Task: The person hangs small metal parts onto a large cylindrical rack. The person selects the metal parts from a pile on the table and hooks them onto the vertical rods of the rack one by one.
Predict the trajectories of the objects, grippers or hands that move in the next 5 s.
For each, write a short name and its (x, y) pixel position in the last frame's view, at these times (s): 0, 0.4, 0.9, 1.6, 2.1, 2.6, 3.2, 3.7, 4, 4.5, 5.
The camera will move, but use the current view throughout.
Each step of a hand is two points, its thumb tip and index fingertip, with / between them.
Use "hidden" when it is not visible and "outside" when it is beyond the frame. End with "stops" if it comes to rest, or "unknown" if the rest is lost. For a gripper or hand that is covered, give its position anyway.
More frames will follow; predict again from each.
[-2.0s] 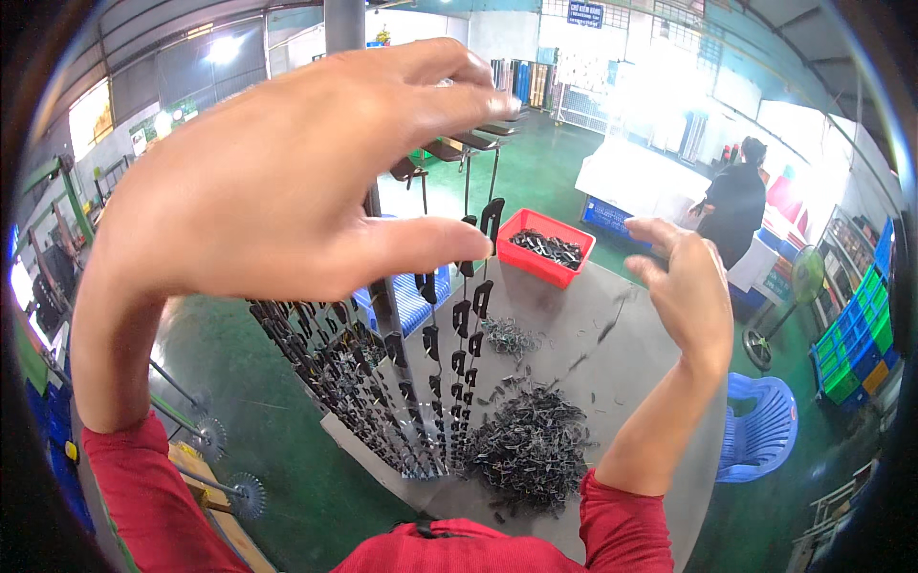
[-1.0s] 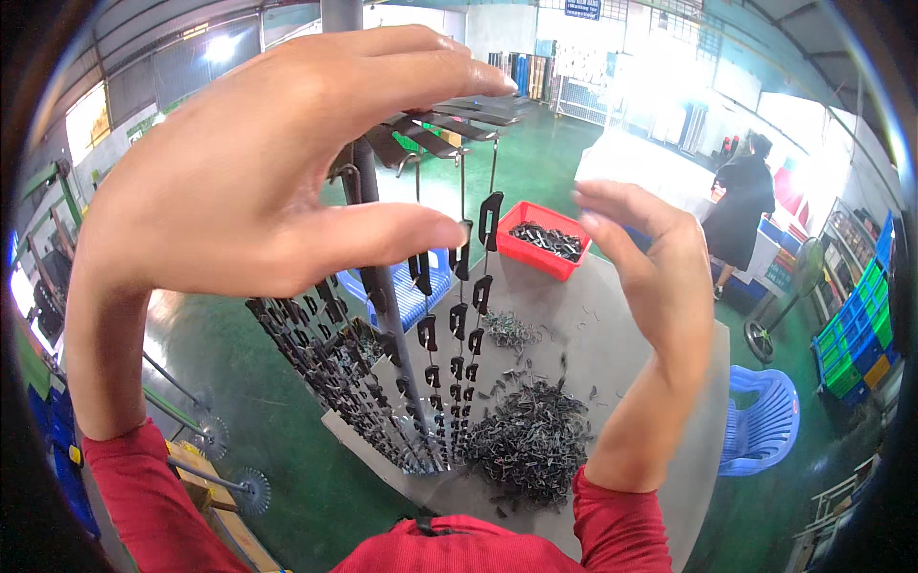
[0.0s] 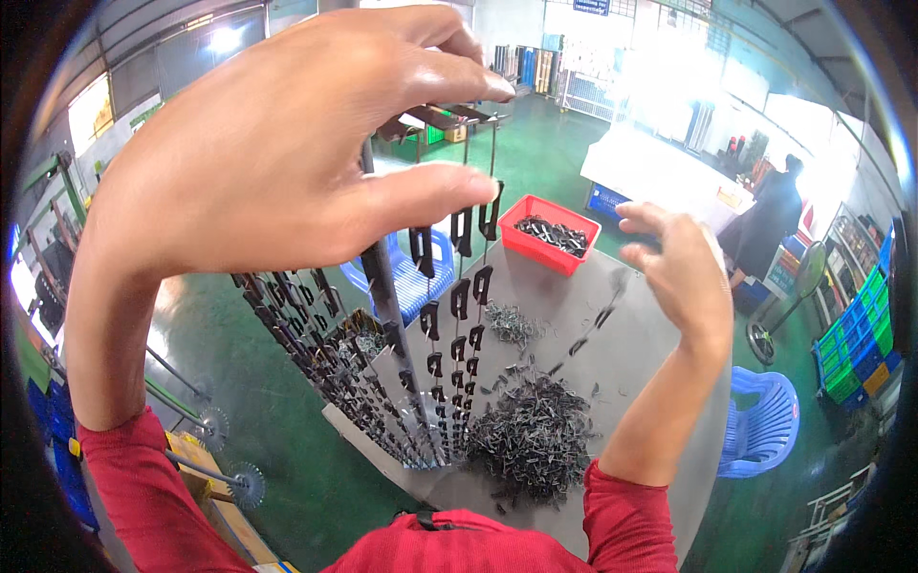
metal rack pole with spoked discs: (387, 304) (388, 304) (384, 304) (414, 296) (406, 288) (411, 302) (462, 309) (426, 315) (432, 322) (419, 312) (377, 299)
chain of black parts and hooks: (482, 286) (483, 283) (610, 288) hidden hidden hidden hidden hidden hidden hidden hidden
chain of black parts and hooks: (459, 301) (459, 301) (459, 301) (507, 304) hidden hidden hidden hidden hidden hidden hidden
chain of black parts and hooks: (429, 322) (429, 322) (429, 322) (429, 322) (429, 322) (487, 315) (571, 326) hidden hidden hidden hidden
chain of black parts and hooks: hidden hidden (444, 340) (444, 340) (444, 340) (444, 340) (444, 340) (444, 340) (486, 320) (526, 317) hidden
left hand: (453, 199)/(505, 93) (401, 230)/(449, 108) (414, 204)/(477, 83) (395, 276)/(429, 111) (411, 238)/(453, 81) (397, 308)/(439, 122) (431, 290)/(460, 108) (442, 281)/(476, 89) (432, 306)/(481, 141) (409, 264)/(451, 122) (381, 248)/(411, 90)
right hand: (627, 231)/(622, 207) (506, 163)/(482, 151) (641, 211)/(634, 194) (521, 156)/(496, 176) (577, 253)/(580, 221) (484, 178)/(459, 163) (577, 179)/(552, 190) (589, 229)/(592, 199) (503, 203)/(482, 176) (572, 188)/(544, 182) (598, 264)/(595, 234)

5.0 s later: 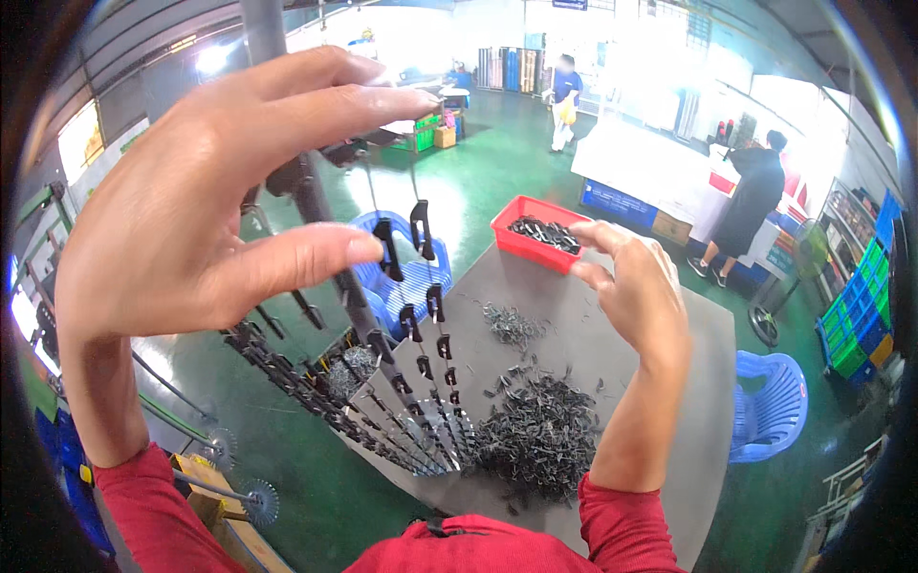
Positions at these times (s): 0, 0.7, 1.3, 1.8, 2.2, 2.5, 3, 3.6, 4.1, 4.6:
metal rack pole with spoked discs: (357, 308) (385, 324) (372, 337) (371, 328) (401, 314) (396, 314) (347, 320) (355, 347) (360, 325) (357, 334)
chain of black parts and hooks: (436, 305) (473, 327) (548, 315) hidden hidden hidden hidden hidden hidden hidden
chain of black parts and hooks: (410, 324) (410, 324) (410, 324) (410, 324) (481, 329) (528, 324) hidden hidden hidden hidden
chain of black parts and hooks: hidden hidden (427, 350) (427, 350) (427, 350) (427, 350) (427, 350) (463, 323) (580, 353) hidden
chain of black parts and hooks: hidden hidden hidden hidden hidden hidden (414, 332) (414, 332) (414, 332) (456, 322)
left hand: (357, 259)/(378, 104) (370, 313)/(414, 161) (388, 272)/(430, 124) (379, 316)/(417, 135) (370, 308)/(397, 151) (354, 287)/(383, 138) (368, 272)/(401, 100) (375, 259)/(412, 139) (376, 249)/(423, 106) (378, 266)/(425, 148)
right hand: (585, 259)/(581, 229) (460, 199)/(439, 196) (584, 199)/(565, 198) (527, 213)/(509, 182) (464, 191)/(446, 207) (539, 193)/(513, 197) (560, 235)/(558, 197) (489, 168)/(467, 165) (620, 221)/(617, 190) (464, 180)/(439, 176)

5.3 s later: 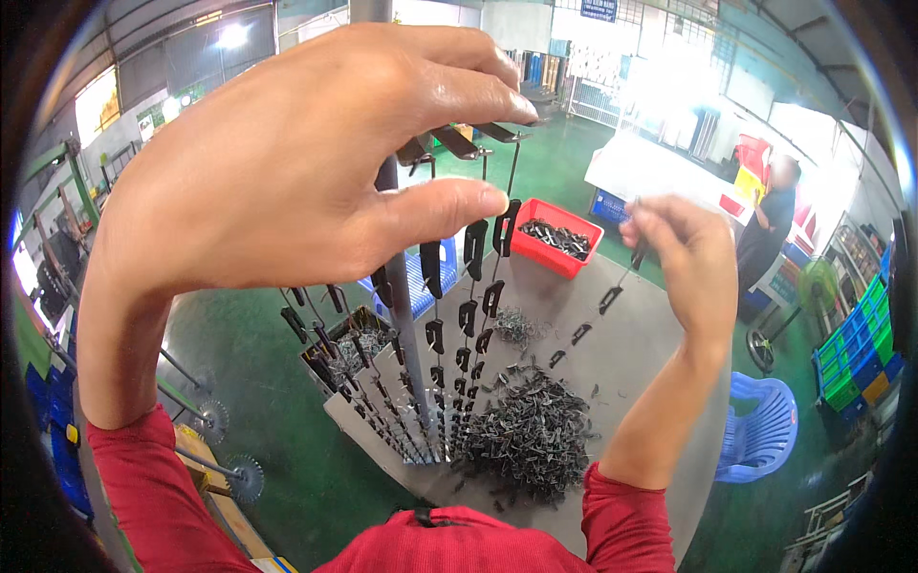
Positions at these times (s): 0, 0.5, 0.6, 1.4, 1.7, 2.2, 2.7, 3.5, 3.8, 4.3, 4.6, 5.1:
metal rack pole with spoked discs: (403, 315) (411, 313) (409, 312) (401, 315) (405, 318) (400, 320) (402, 315) (379, 274) (370, 290) (386, 289) (368, 296) (393, 293)
chain of black parts and hooks: (468, 318) (468, 318) (468, 318) (468, 318) (500, 313) (525, 311) (594, 316) hidden hidden hidden hidden hidden
chain of black parts and hooks: (435, 337) (435, 337) (435, 337) (435, 337) (435, 337) (435, 337) (435, 337) (550, 276) (620, 303) hidden hidden hidden
chain of black parts and hooks: hidden hidden hidden (437, 350) (437, 350) (437, 350) (437, 350) (437, 350) (437, 350) (482, 285) (562, 280) hidden
chain of black parts and hooks: hidden hidden hidden hidden hidden hidden (437, 346) (437, 346) (437, 346) (437, 346) (437, 346) (487, 295)
left hand: (466, 210)/(508, 110) (430, 272)/(497, 129) (429, 266)/(494, 133) (410, 285)/(513, 112) (397, 297)/(477, 140) (415, 267)/(529, 145) (431, 247)/(520, 113) (409, 217)/(447, 107) (393, 232)/(430, 100) (394, 257)/(462, 124) (382, 231)/(453, 104) (325, 144)/(498, 84)
right hand: (634, 218)/(631, 202) (525, 182)/(496, 168) (521, 169)/(494, 168) (568, 209)/(560, 182) (524, 185)/(504, 177) (568, 176)/(549, 165) (658, 205)/(653, 193) (590, 171)/(572, 163) (646, 223)/(647, 206) (495, 165)/(469, 154) (609, 171)/(593, 168) (510, 184)/(485, 172)

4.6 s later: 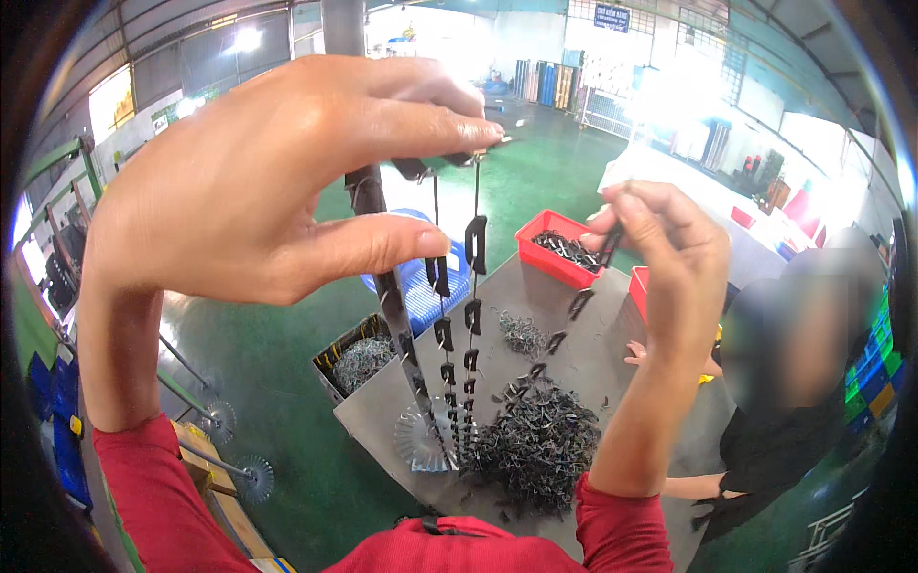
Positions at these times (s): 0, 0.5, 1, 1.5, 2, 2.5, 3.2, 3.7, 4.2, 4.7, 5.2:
metal rack pole with spoked discs: (397, 318) (408, 311) (396, 306) (403, 308) (409, 307) (410, 293) (396, 291) (402, 276) (407, 264) (252, 238) (178, 372)
chain of black parts and hooks: (472, 317) (510, 319) (584, 306) hidden hidden hidden hidden hidden hidden hidden hidden
chain of black parts and hooks: (443, 335) (443, 335) (443, 335) (485, 320) (532, 319) hidden hidden hidden hidden hidden hidden
chain of black parts and hooks: (407, 348) (407, 348) (407, 348) (407, 348) (407, 348) (407, 348) (583, 318) hidden hidden hidden hidden
left hand: (412, 257)/(481, 133) (355, 168)/(525, 116) (346, 168)/(478, 139) (339, 171)/(467, 137) (374, 171)/(503, 148) (374, 152)/(534, 118) (360, 139)/(459, 118) unknown
right hand: (625, 197)/(610, 193) (532, 211)/(508, 197) (615, 213)/(599, 209) (514, 207)/(494, 198) (577, 202)/(554, 194) (586, 254)/(579, 216) (635, 213)/(613, 212) (512, 252)/(509, 205) (274, 150)/(275, 154) (129, 162)/(132, 175) (173, 381)/(171, 385)

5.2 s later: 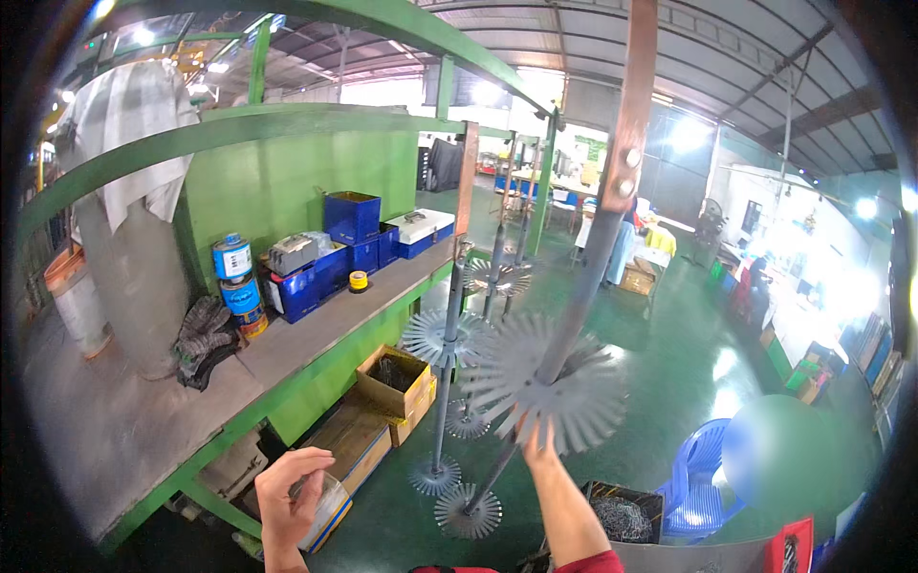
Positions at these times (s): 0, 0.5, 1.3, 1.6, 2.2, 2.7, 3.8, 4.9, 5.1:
metal rack pole with spoked discs: (534, 401) (433, 446) (417, 439) (643, 562) stops
left hand: (320, 471)/(328, 462) (273, 491)/(279, 481) (360, 501)/(372, 489) (517, 498)/(541, 486) outside (688, 560)/(702, 546) (703, 553)/(709, 547) outside outside
right hand: (524, 405)/(515, 401) (418, 458)/(414, 448) (364, 451)/(369, 440) (450, 497)/(453, 490) outside outside outside outside outside

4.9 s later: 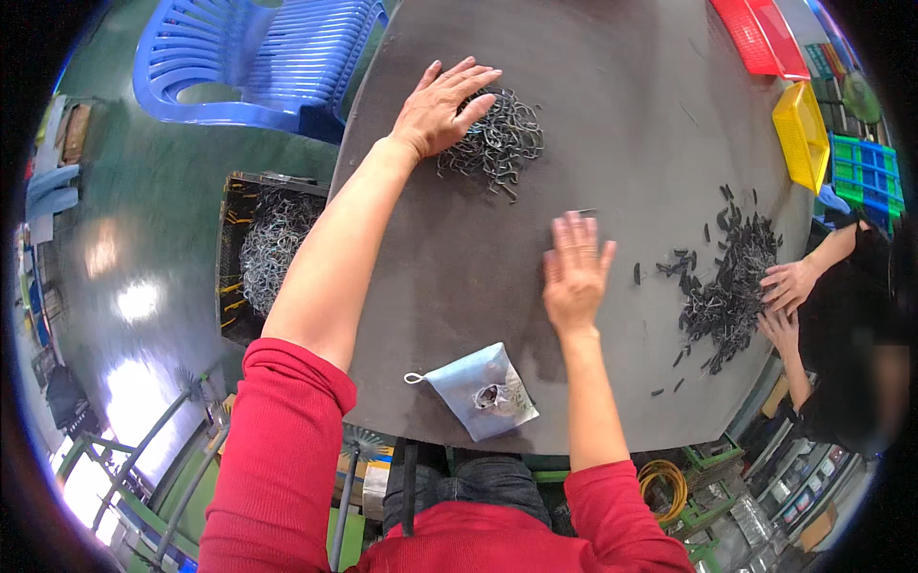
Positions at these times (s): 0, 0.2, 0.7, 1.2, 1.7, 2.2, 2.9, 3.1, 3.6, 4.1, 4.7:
pile of small wire hooks: (495, 139) (495, 138) (492, 135) (483, 129) (480, 129) (481, 128) (485, 132) (469, 135) (260, 268) hidden hidden
left hand: (489, 101)/(495, 71) (489, 96)/(493, 71) (481, 91)/(489, 73) (466, 74)/(481, 67) (459, 71)/(476, 67) (453, 65)/(470, 63) (472, 80)/(484, 62) (476, 104)/(485, 83) (263, 262)/(260, 239) (262, 358)/(258, 339) (361, 355)/(353, 333)
right hand: (545, 257)/(557, 223) (578, 234)/(594, 207) (515, 200)/(523, 173) (532, 278)/(539, 253) (573, 202)/(582, 198) (625, 212)/(638, 202) (549, 135)/(574, 107) (481, 114)/(500, 85) (274, 269)/(281, 232) (435, 243)/(488, 225) (571, 278)/(603, 251)

